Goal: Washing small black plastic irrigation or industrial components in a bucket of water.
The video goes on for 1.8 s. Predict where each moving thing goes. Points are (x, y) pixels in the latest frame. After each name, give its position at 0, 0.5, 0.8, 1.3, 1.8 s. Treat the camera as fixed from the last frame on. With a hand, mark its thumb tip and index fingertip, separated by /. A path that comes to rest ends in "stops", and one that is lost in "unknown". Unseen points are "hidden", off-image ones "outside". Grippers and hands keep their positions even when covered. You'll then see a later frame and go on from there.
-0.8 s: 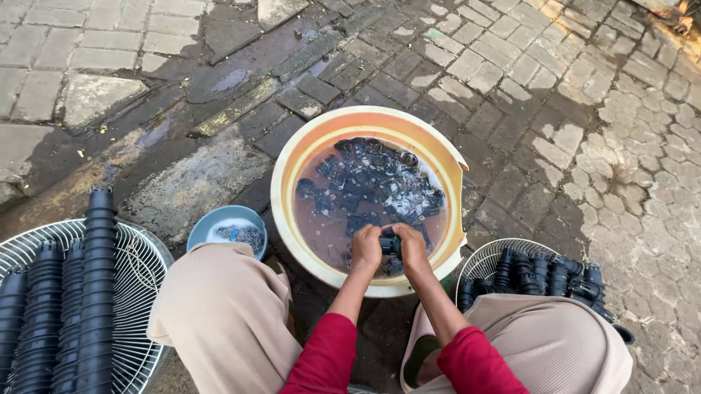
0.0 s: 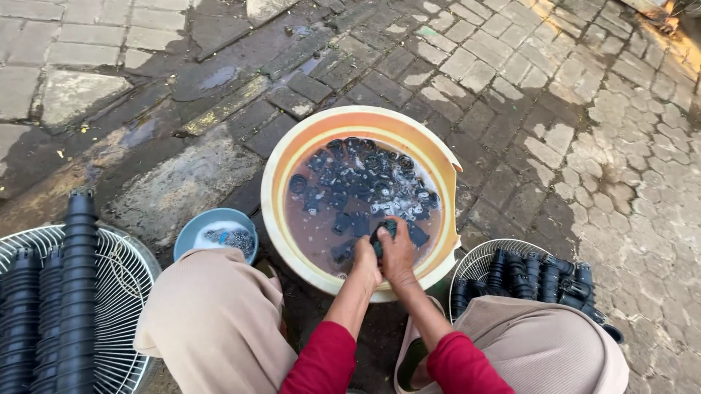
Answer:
small black plastic cup: (376, 247) (389, 246) (383, 239) (380, 228) (368, 240)
dark green scrubbing pad: (386, 230) (403, 232) (387, 231) (393, 251) (411, 253)
left hand: (374, 235)/(385, 240) (378, 234)/(391, 250) (372, 222)/(371, 231) (381, 230)/(371, 214) (368, 241)/(363, 227)
right hand: (384, 226)/(388, 217) (410, 205)/(399, 221) (400, 214)/(389, 225) (401, 232)/(397, 243) (410, 239)/(397, 238)

